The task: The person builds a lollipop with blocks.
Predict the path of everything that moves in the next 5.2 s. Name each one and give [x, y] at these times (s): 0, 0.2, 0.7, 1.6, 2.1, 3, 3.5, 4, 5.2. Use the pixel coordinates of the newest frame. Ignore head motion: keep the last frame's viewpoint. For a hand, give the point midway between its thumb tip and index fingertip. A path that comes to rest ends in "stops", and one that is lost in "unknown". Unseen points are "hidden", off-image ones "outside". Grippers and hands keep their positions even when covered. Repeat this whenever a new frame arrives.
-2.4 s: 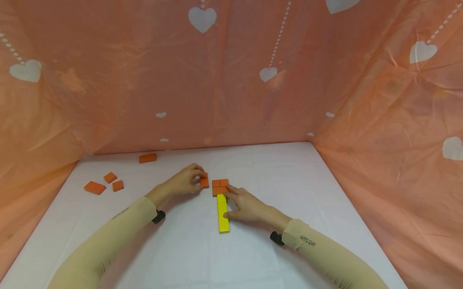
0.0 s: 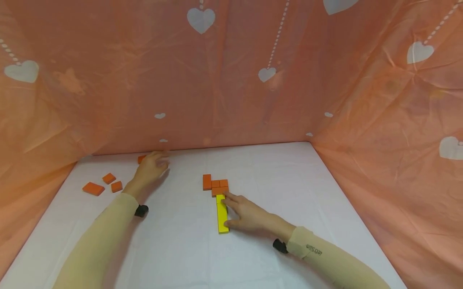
orange rectangular block: [143, 159] [144, 159] [146, 160] [149, 163] [148, 163] [182, 158] [213, 163] [231, 171] [234, 177]
left hand: [166, 160] [155, 158] [147, 161] [148, 163] [149, 164] [181, 160] [212, 165] [230, 173] [234, 173]

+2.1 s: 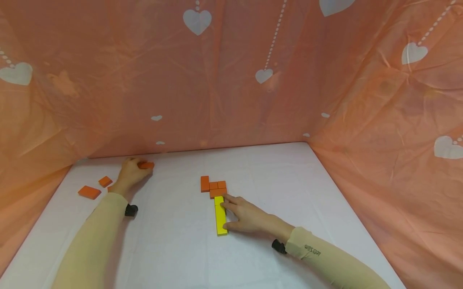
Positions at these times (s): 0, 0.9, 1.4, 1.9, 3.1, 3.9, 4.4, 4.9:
orange rectangular block: [145, 165] [180, 160] [211, 165] [229, 173] [232, 178] stops
left hand: [146, 166] [179, 161] [210, 167] [228, 174] [231, 174] [230, 177] stops

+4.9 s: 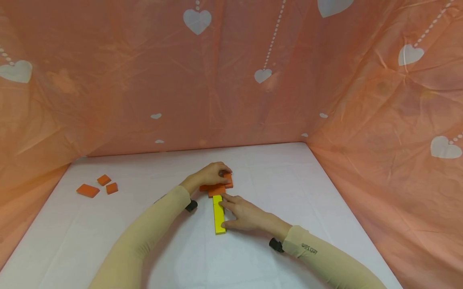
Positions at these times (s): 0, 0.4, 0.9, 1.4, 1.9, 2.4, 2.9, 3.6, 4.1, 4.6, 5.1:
small orange square block: [111, 188] [111, 188] [111, 188] [111, 188] [111, 188] [111, 188] [112, 188] [128, 182] [154, 174] [184, 170] [206, 170]
left hand: [229, 178] [228, 178] [216, 169] [176, 166] [134, 173] [111, 187] [109, 189] [125, 182] [151, 175] [181, 172] [203, 172]

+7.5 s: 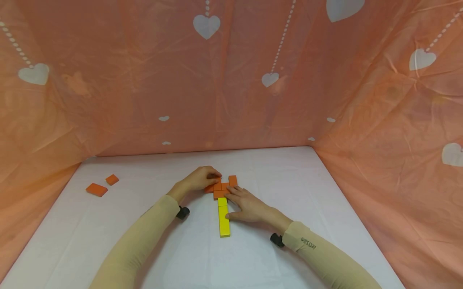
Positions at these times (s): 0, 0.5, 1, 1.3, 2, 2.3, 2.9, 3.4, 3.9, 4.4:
small orange square block: [112, 180] [112, 180] [112, 180] [112, 180] [112, 180] [113, 179] [116, 179] [137, 172] [172, 165] [202, 165]
left hand: [218, 179] [217, 177] [183, 165] [158, 165] [116, 175] [112, 178] [114, 178] [136, 172] [169, 166] [199, 167]

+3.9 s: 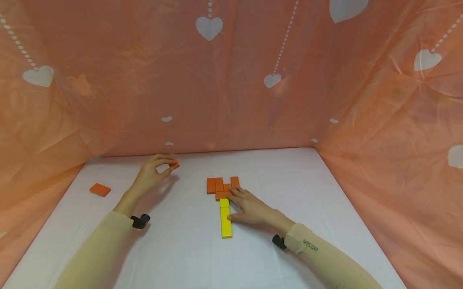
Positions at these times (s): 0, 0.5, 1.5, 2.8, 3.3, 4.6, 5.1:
small orange square block: [174, 165] [204, 166] [226, 179] stops
left hand: [172, 166] [202, 168] [224, 177] [225, 181] [225, 181] [133, 176] [97, 183]

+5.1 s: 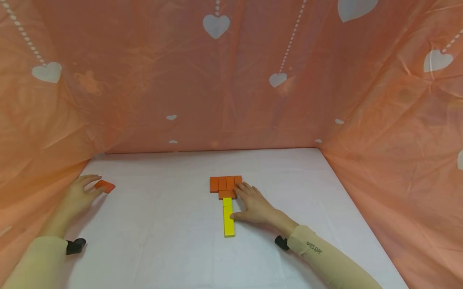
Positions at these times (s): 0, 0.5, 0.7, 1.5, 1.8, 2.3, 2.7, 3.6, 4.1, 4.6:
orange rectangular block: [105, 186] [105, 186] [104, 187] [115, 187] [117, 187] [140, 179] [172, 171] [216, 168] [223, 170] [224, 172]
left hand: [100, 182] [97, 187] [97, 187] [109, 188] [111, 188] [135, 180] [166, 173] [212, 168] [218, 171] [220, 171]

